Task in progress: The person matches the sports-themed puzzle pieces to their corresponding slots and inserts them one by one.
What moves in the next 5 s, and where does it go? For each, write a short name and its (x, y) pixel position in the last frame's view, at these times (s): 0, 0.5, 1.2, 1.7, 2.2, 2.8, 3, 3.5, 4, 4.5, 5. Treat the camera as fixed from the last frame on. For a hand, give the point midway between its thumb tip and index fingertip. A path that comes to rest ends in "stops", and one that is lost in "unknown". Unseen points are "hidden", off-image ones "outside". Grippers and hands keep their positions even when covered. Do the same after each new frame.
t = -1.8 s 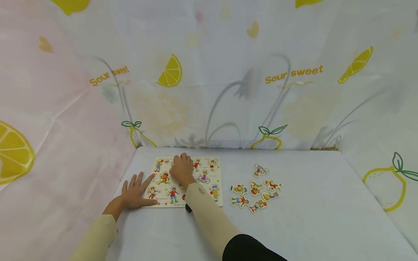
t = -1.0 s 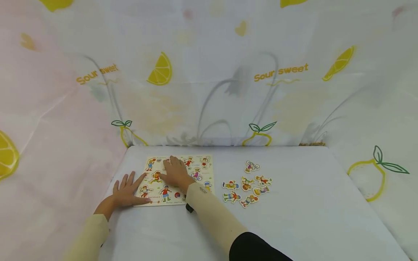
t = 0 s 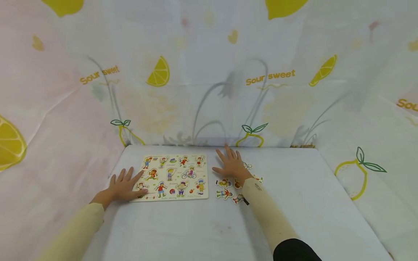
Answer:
right hand: (211, 159) (238, 157) (252, 161) (248, 160) (241, 166) stops

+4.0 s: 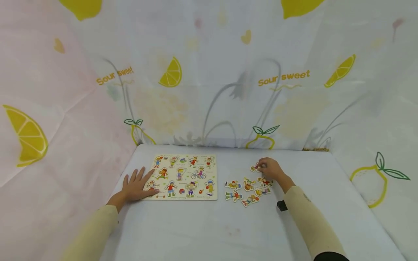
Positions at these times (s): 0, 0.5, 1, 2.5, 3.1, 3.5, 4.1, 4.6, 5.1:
cyclist puzzle piece: (257, 167) (256, 169) (256, 167) (245, 164) (215, 166) (204, 172) (198, 174) stops
right hand: (255, 169) (254, 169) (253, 168) (244, 163) (213, 166) (202, 170) (195, 174) stops

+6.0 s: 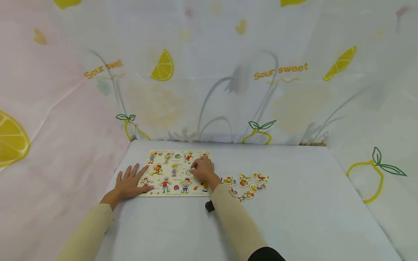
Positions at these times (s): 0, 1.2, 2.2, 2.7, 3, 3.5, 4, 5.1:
right hand: (188, 170) (252, 148) (267, 163) (260, 172) (256, 176) (255, 177) (257, 176) (261, 174)

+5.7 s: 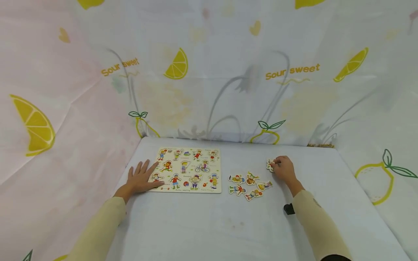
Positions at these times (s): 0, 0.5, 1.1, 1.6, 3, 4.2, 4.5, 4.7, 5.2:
red-shirted soccer player puzzle piece: (270, 165) (245, 151) (202, 151) (196, 155) stops
right hand: (270, 164) (245, 153) (199, 153) (192, 154) (199, 148) (266, 161) (261, 165) (257, 166) (248, 172)

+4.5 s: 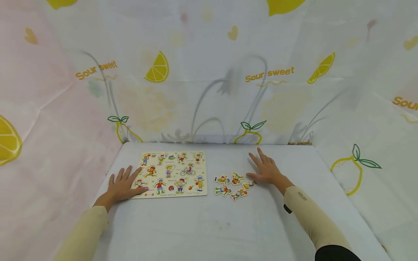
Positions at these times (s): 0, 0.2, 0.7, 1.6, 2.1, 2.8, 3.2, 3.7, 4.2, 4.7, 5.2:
orange-shirted runner puzzle piece: (236, 178) (236, 178) (236, 178) (238, 176) (238, 173) (238, 172) (238, 172) (226, 160) (187, 159) (154, 169) (150, 171)
right hand: (245, 165) (241, 166) (232, 172) (235, 175) (235, 174) (234, 173) (234, 172) (223, 160) (185, 156) (152, 167) (146, 169)

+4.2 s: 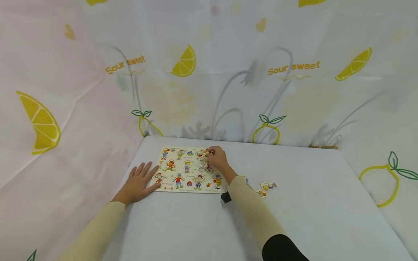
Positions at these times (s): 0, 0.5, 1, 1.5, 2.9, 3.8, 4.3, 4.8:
orange-shirted runner puzzle piece: (205, 156) (172, 164) stops
right hand: (203, 153) (171, 162) (165, 164) (165, 166) (177, 158) (252, 172) (263, 188) (270, 189)

